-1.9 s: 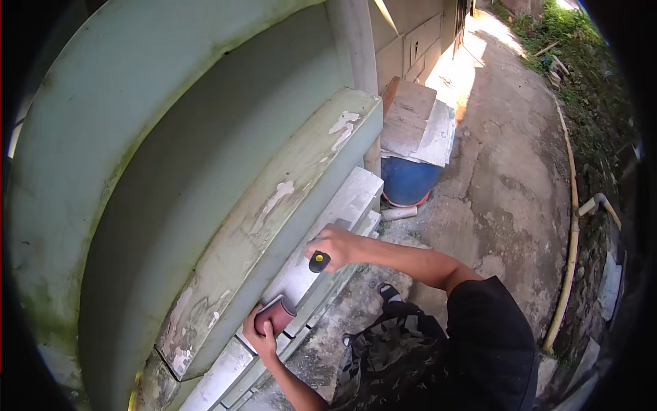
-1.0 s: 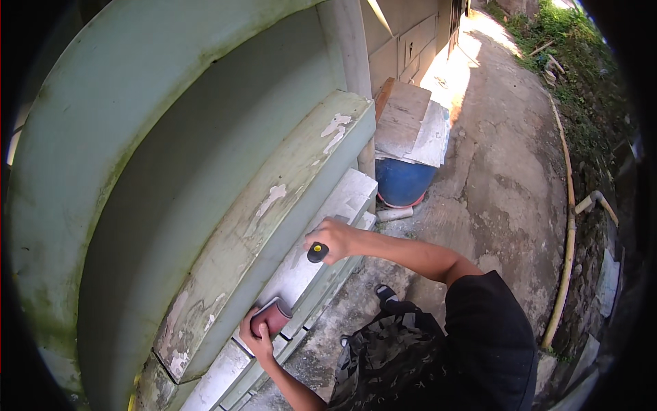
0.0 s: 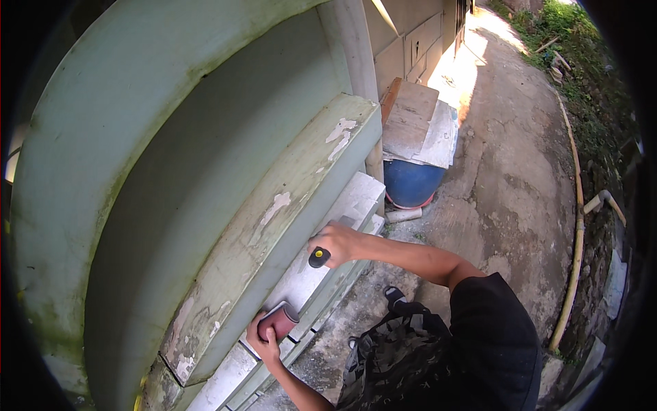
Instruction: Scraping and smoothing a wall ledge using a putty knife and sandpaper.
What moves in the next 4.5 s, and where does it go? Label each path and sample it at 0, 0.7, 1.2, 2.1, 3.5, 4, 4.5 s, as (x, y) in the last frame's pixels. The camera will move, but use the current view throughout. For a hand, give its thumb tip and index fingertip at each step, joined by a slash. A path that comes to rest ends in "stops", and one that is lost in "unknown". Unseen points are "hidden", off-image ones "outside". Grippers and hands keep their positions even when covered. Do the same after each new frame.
putty knife with black and yellow handle: (325, 248) (330, 252) (327, 257) (335, 235) (340, 257) (332, 282) (344, 243)
left hand: (269, 327)/(263, 317) (268, 326)/(262, 316) (268, 326)/(263, 317) (268, 327)/(261, 317) (272, 329)/(262, 317) (258, 338)/(249, 330) (272, 340)/(265, 335)
right hand: (321, 257)/(314, 253) (323, 260)/(320, 258) (320, 270)/(320, 268) (335, 243)/(327, 235) (336, 272)/(326, 263) (331, 303)/(320, 295) (325, 248)/(337, 245)

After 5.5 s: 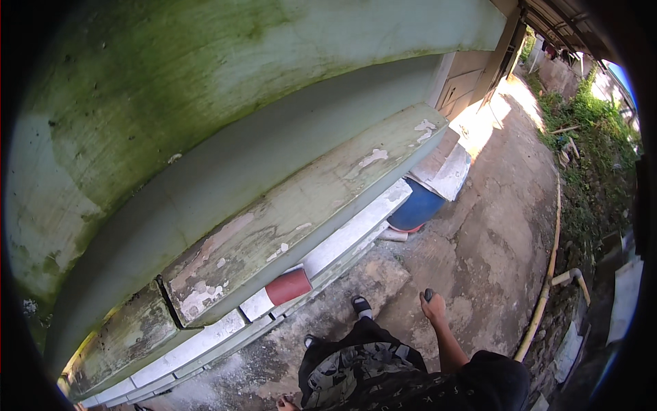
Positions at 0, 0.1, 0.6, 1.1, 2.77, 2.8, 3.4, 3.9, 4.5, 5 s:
putty knife with black and yellow handle: (428, 297) (430, 306) (362, 241) (390, 194) (397, 213) (388, 224) (386, 237) (394, 234) (373, 245) (394, 228)
left hand: (278, 383)/(276, 382) (278, 379)/(277, 379) (272, 342)/(275, 343) (278, 367)/(282, 365) (292, 366)/(293, 367) (292, 366)/(293, 367) (276, 364)/(278, 364) (284, 361)/(285, 361) (269, 352)/(266, 350) (261, 322)/(254, 321)
right hand: (420, 292)/(427, 295) (424, 297)/(431, 307) (356, 249)/(360, 240) (390, 199)/(390, 193) (393, 211)/(392, 202) (383, 227)/(380, 217) (387, 245)/(384, 238) (397, 246)/(393, 239) (385, 253)/(377, 252) (393, 238)/(391, 230)

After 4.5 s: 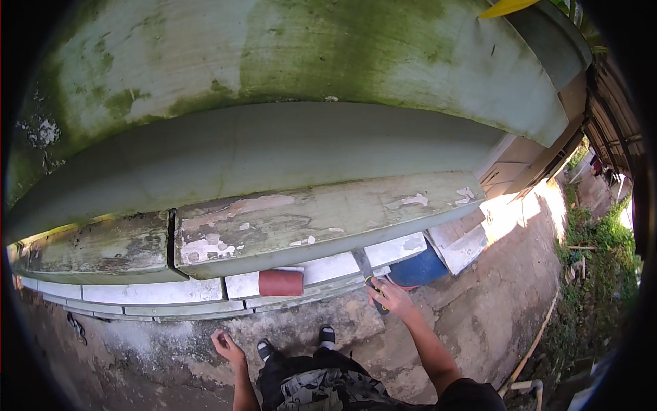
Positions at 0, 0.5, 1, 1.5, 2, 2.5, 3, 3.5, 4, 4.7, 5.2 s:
putty knife with black and yellow handle: (371, 281) (397, 273) (452, 287) (406, 318) (380, 285) (386, 268) (376, 269) (377, 266) (376, 274) (375, 267) (382, 275)
left hand: (224, 336)/(222, 332) (237, 303)/(231, 299) (251, 275)/(252, 264) (260, 287)/(255, 266) (256, 293)/(246, 261) (249, 297)/(234, 259) (263, 296)/(253, 262) stops
right hand: (378, 293)/(371, 289) (392, 281)/(394, 273) (449, 284)/(454, 282) (400, 312)/(403, 314) (362, 282)/(374, 291) (372, 265)/(381, 269) (361, 268)/(373, 271) (363, 266)/(370, 265) (362, 272)/(371, 272) (363, 272)/(368, 265) (367, 272)/(379, 275)

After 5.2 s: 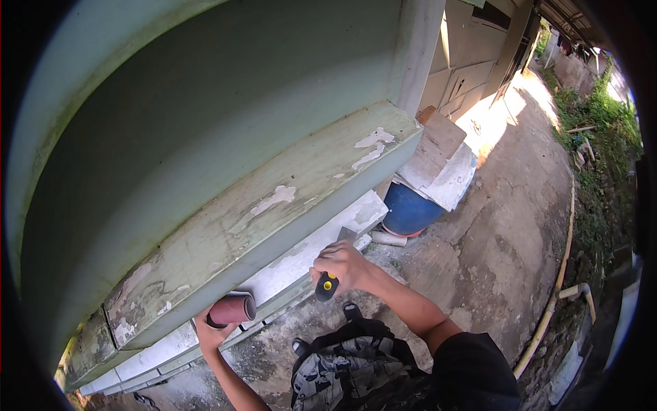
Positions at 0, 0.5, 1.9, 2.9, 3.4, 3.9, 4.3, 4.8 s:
putty knife with black and yellow handle: (333, 271) (331, 263) (319, 262) (327, 257) (316, 272) (325, 258) (328, 256) (327, 263)
right hand: (314, 274)/(328, 273) (317, 271)/(319, 263) (310, 268)/(313, 264) (319, 266)/(320, 261) (310, 281)/(304, 271) (313, 265)/(317, 262) (319, 261)/(319, 255) (315, 274)/(314, 264)

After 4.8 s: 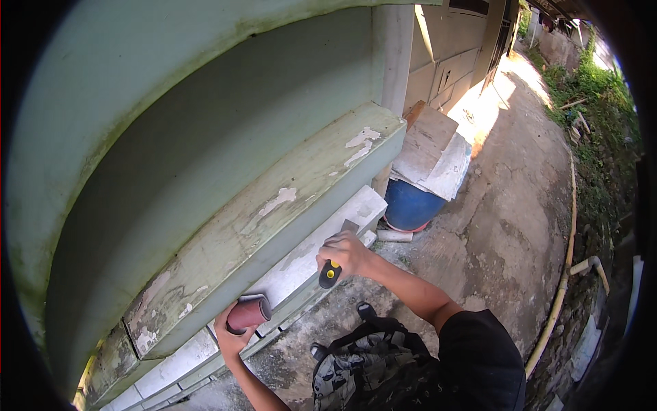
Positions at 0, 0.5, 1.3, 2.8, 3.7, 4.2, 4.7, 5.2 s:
putty knife with black and yellow handle: (336, 260) (340, 238) (323, 244) (341, 252) (337, 236) (333, 246) (325, 257) (325, 258)
right hand: (325, 272)/(323, 262) (332, 252)/(328, 242) (319, 253)/(314, 242) (333, 259)/(330, 250) (327, 245)/(329, 241) (322, 258)/(321, 253) (315, 270)/(311, 260) (317, 268)/(316, 262)

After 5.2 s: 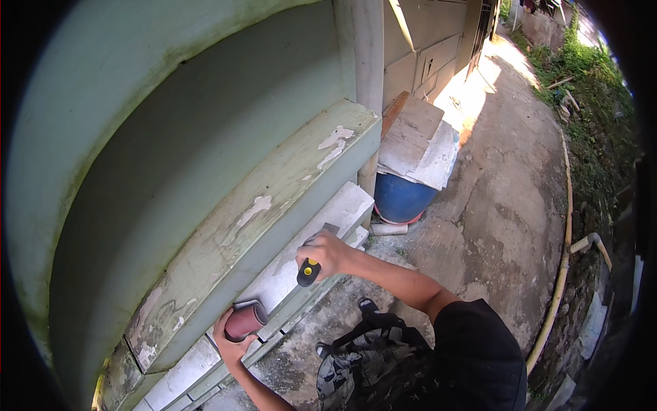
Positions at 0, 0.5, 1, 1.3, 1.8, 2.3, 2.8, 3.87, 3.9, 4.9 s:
putty knife with black and yellow handle: (314, 259) (319, 245) (326, 237) (325, 237) (334, 230) (341, 237) (347, 250) (350, 232) (348, 233) (340, 240)
reddish-brown sandpaper roll: (246, 320) (246, 320) (246, 319) (247, 319) (247, 318) (247, 320) (247, 319) (247, 319) (247, 319) (271, 278)
right hand: (307, 270)/(306, 263) (313, 255)/(310, 248) (320, 247)/(318, 239) (318, 248)/(317, 241) (331, 237)/(327, 231) (334, 250)/(329, 238) (341, 267)/(334, 256) (344, 246)/(342, 239) (342, 245)/(341, 238) (329, 242)/(334, 237)

